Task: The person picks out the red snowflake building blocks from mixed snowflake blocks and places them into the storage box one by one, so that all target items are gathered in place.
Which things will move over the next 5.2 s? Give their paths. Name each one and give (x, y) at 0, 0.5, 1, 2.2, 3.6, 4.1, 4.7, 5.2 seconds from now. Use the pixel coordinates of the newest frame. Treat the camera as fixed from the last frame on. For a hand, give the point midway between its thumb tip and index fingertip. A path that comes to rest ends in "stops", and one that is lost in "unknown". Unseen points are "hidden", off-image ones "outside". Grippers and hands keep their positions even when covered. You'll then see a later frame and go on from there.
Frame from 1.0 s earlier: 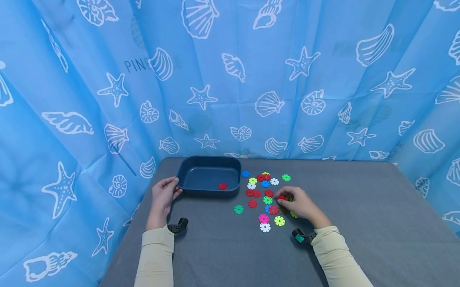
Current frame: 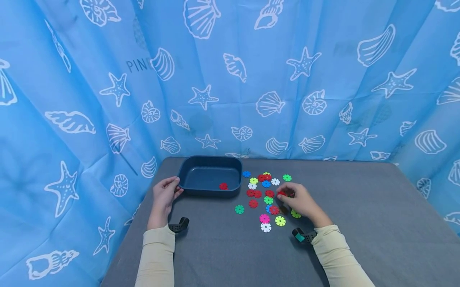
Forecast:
red snowflake block: (282, 194) (280, 191) (276, 189) (263, 184) (244, 182) (240, 181) (238, 181) (230, 184)
right hand: (282, 194) (281, 192) (277, 188) (266, 183) (248, 179) (244, 178) (242, 176) (246, 174)

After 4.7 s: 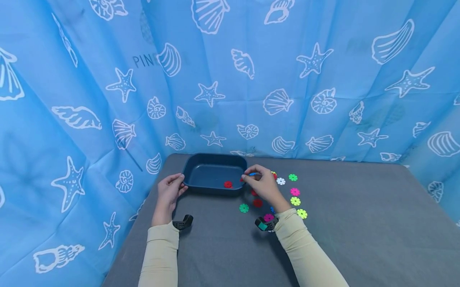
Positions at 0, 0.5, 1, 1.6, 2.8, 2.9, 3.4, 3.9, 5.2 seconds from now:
right hand: (248, 175) (252, 173) (262, 174) (273, 179) (277, 187) (277, 187) (278, 189) stops

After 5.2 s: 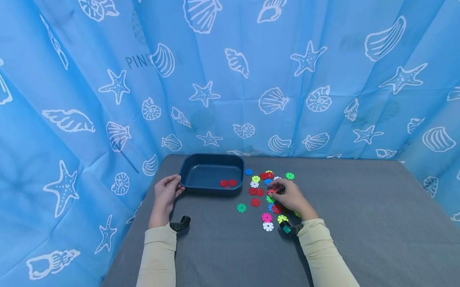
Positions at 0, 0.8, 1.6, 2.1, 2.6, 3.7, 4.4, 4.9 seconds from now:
red snowflake block: (271, 191) (272, 192) (273, 192) (273, 191) (275, 190) (273, 185) (268, 182) (263, 181)
right hand: (274, 191) (274, 192) (274, 193) (274, 192) (275, 190) (274, 186) (270, 182) (265, 180)

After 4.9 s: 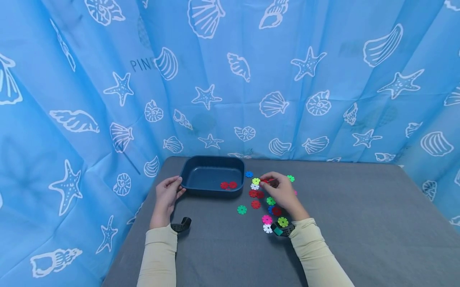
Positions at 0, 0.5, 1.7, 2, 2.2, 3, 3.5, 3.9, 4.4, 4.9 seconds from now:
red snowflake block: (264, 183) (258, 182) (244, 182) (244, 182) (241, 184) (233, 187) stops
right hand: (265, 182) (259, 181) (249, 181) (250, 180) (250, 180) (255, 180) (261, 179) (268, 188) (275, 197) (277, 204)

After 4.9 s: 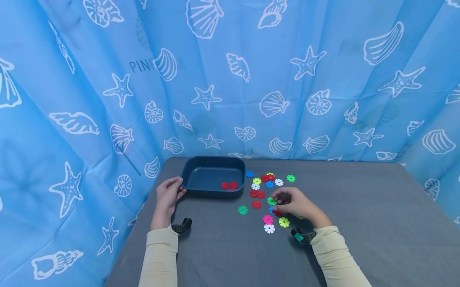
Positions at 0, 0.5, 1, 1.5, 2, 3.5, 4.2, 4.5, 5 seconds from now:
red snowflake block: (278, 212) (278, 212) (278, 209) (277, 208) (277, 208) (277, 206) stops

